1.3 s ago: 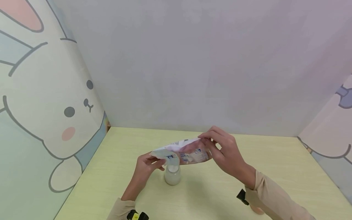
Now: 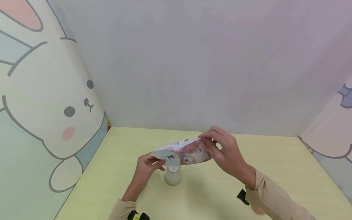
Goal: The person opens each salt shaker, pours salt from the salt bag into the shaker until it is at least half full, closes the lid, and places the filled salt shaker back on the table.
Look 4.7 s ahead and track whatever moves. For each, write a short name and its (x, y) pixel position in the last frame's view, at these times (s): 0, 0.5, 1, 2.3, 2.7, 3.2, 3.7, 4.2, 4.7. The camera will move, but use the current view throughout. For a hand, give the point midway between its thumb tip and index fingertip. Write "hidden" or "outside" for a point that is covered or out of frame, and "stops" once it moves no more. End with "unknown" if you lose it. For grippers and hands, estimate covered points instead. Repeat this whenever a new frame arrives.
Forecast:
pink and white salt bag: (184, 152) (184, 152) (183, 152) (183, 152) (182, 152) (186, 152) (190, 154) (195, 154) (195, 156)
left hand: (164, 160) (164, 161) (165, 160) (164, 160) (164, 160) (165, 159) (166, 156) (170, 151) (177, 146)
right hand: (202, 142) (202, 142) (201, 141) (200, 142) (200, 141) (206, 142) (216, 149) (222, 155) (222, 165)

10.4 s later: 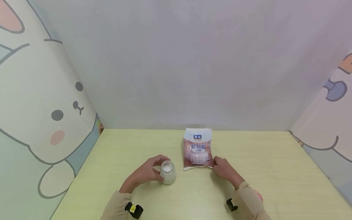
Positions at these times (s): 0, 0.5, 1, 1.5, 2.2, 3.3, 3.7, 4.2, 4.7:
pink salt shaker lid: (259, 197) (259, 197) (259, 197) (259, 197) (259, 197) (255, 199) (255, 200) (253, 199) (251, 194)
right hand: (216, 168) (216, 169) (215, 169) (218, 169) (232, 177) (252, 203) (254, 206) (254, 204) (249, 198)

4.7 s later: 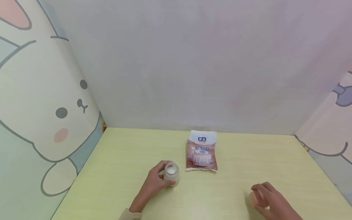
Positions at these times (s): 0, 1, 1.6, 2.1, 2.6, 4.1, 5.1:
pink salt shaker lid: (258, 199) (233, 175) (220, 170) (211, 165) (198, 163) (172, 166) (171, 166)
right hand: (254, 202) (231, 177) (218, 173) (208, 168) (197, 166) (168, 171) (167, 171)

